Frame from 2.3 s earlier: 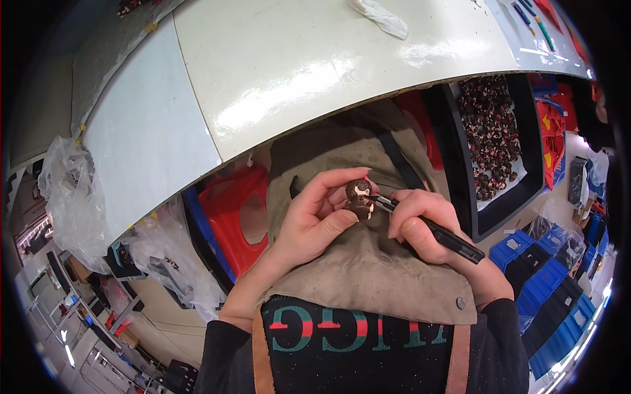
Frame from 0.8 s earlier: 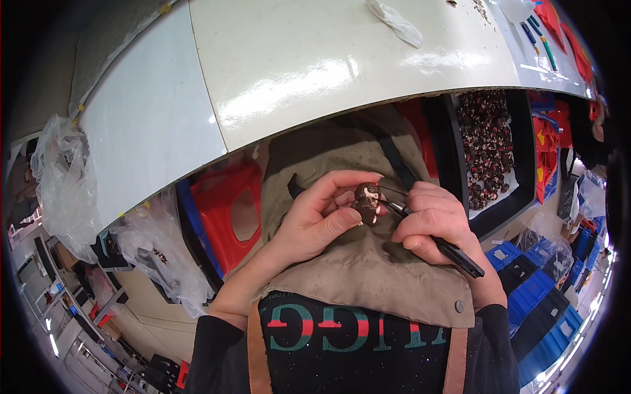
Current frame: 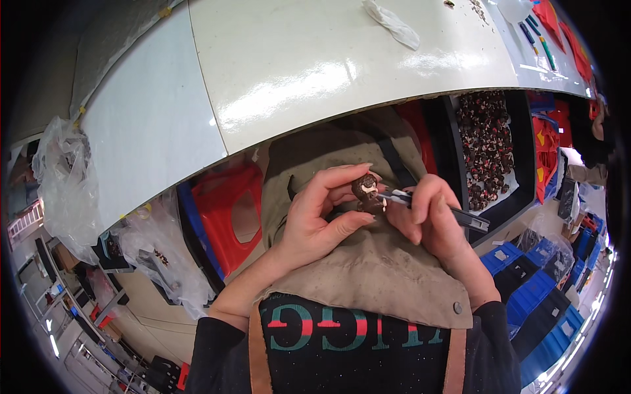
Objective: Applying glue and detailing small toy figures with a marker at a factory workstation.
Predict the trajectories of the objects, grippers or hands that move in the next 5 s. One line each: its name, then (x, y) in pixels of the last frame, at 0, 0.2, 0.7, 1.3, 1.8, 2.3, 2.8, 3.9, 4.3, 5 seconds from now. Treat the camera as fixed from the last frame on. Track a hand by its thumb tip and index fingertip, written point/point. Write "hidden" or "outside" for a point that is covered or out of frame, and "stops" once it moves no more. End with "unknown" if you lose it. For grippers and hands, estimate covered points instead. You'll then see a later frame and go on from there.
small brown doll figure with red bow: (369, 194) (370, 195) (374, 201) (373, 204) (372, 208) (374, 209) (373, 210) (371, 204) stops
black utility knife: (436, 209) (444, 209) (442, 226) (441, 231) (449, 236) (447, 242) (444, 247) (434, 226) (445, 227) (440, 232)
left hand: (367, 219)/(362, 166) (367, 222)/(364, 165) (367, 223)/(370, 171) (360, 207)/(377, 180) (362, 201)/(384, 191) (363, 208)/(388, 189) (365, 208)/(387, 189) (361, 220)/(376, 175) (363, 218)/(375, 167) (363, 219)/(378, 170)
right hand: (444, 196)/(420, 214) (456, 199)/(430, 212) (425, 231)/(410, 230) (417, 238)/(406, 231) (422, 243)/(411, 236) (410, 247)/(408, 237) (406, 250)/(406, 238) (422, 226)/(409, 233) (435, 226)/(416, 231) (420, 237)/(404, 232)

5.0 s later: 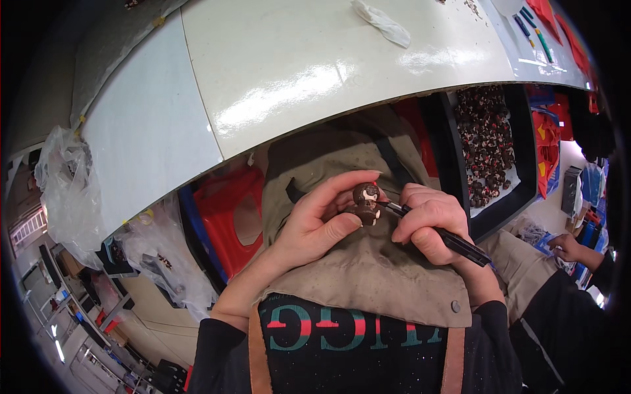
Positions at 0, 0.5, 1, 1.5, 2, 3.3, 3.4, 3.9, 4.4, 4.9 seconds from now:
black utility knife: (436, 232) (432, 222) (435, 218) (430, 223) (433, 209) (446, 209) (454, 209) (461, 215) (455, 218) (448, 245)
left hand: (356, 221)/(372, 171) (357, 223)/(368, 168) (356, 220)/(367, 164) (352, 219)/(365, 167) (359, 218)/(361, 164) (358, 221)/(361, 162) (360, 222)/(364, 165) (370, 222)/(376, 169) (370, 223)/(378, 169) (368, 221)/(381, 179)
right hand: (414, 238)/(399, 233) (422, 220)/(407, 231) (428, 214)/(408, 226) (417, 221)/(398, 229) (439, 191)/(413, 215) (445, 207)/(420, 211) (465, 205)/(432, 203) (447, 212)/(421, 215) (422, 214)/(411, 220) (404, 251)/(398, 235)

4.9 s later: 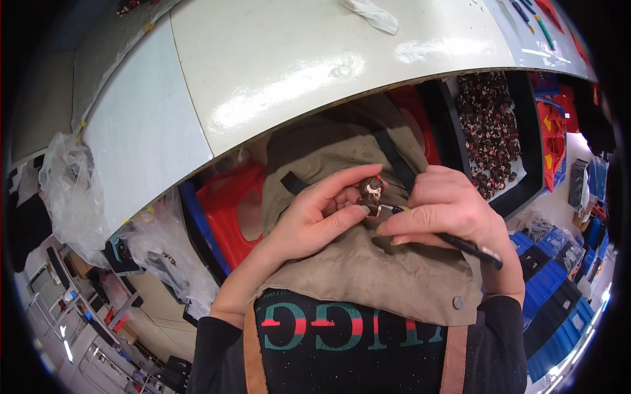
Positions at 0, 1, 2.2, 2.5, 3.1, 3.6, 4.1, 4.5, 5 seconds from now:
small brown doll figure with red bow: (371, 196) (373, 196) (373, 195) (370, 189) (153, 81) (154, 73) (271, 201) (267, 221) (274, 220)
black utility knife: (444, 236) (448, 222) (442, 228) (433, 237) (492, 207) (503, 158) (382, 192) (352, 223) (341, 211)
left hand: (362, 212)/(375, 169) (362, 216)/(377, 166) (365, 207)/(377, 166) (362, 198)/(375, 161) (196, 90)/(176, 39) (195, 79)/(164, 43) (262, 222)/(259, 158) (255, 233)/(252, 189) (260, 229)/(262, 190)
right hand: (399, 243)/(391, 226) (403, 241)/(396, 224) (396, 242)/(390, 223) (396, 235)/(386, 221) (433, 199)/(444, 178) (470, 161)/(458, 140) (369, 192)/(348, 177) (347, 208)/(311, 208) (340, 241)/(311, 203)

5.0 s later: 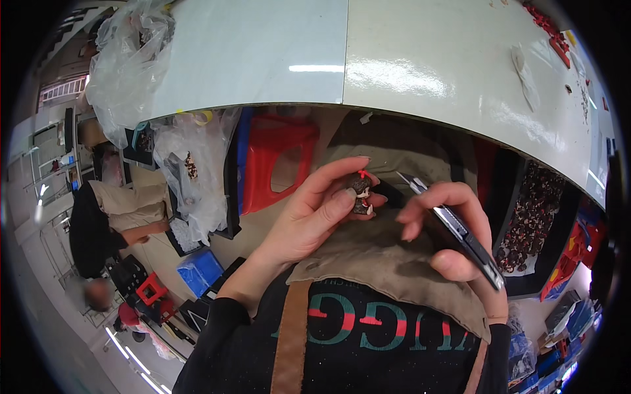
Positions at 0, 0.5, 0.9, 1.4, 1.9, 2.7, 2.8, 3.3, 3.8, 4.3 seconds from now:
small brown doll figure with red bow: (361, 193) (362, 194) (365, 195) (371, 199) (380, 199) (389, 206) (390, 207) (391, 208) (394, 200) (443, 385)
black utility knife: (454, 226) (445, 232) (444, 235) (444, 236) (455, 229) (456, 252) (455, 257) (446, 266) (484, 249) (521, 234)
left hand: (345, 194)/(362, 158) (349, 193)/(365, 159) (346, 185)/(367, 160) (356, 191)/(376, 167) (364, 182)/(387, 166) (377, 184)/(398, 175) (378, 185)/(399, 176) (380, 181)/(405, 181) (381, 187)/(399, 162) (423, 385)/(463, 366)
right hand: (447, 252)/(422, 201) (427, 225)/(426, 204) (415, 230)/(420, 208) (412, 227)/(414, 210) (441, 222)/(440, 205) (418, 249)/(429, 230) (417, 251)/(428, 234) (425, 262)/(420, 245) (454, 248)/(467, 229) (521, 224)/(518, 206)

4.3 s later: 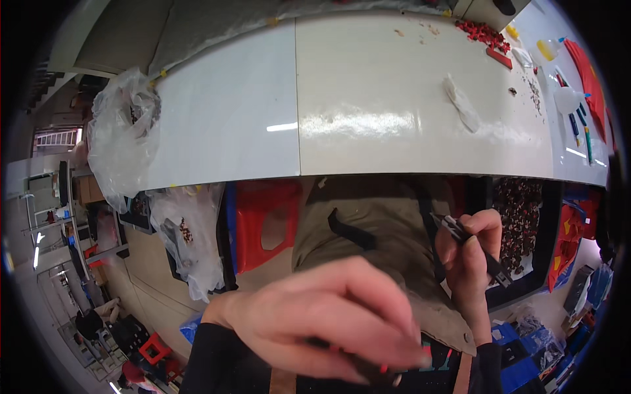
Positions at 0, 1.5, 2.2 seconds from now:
small brown doll figure with red bow: (380, 375) (345, 239) (377, 237)
black utility knife: (475, 248) (419, 273) (551, 218)
left hand: (364, 376)/(393, 360) (344, 256)/(344, 216) (359, 235)/(376, 206)
right hand: (472, 240)/(469, 225) (389, 272)/(393, 251) (540, 190)/(543, 175)

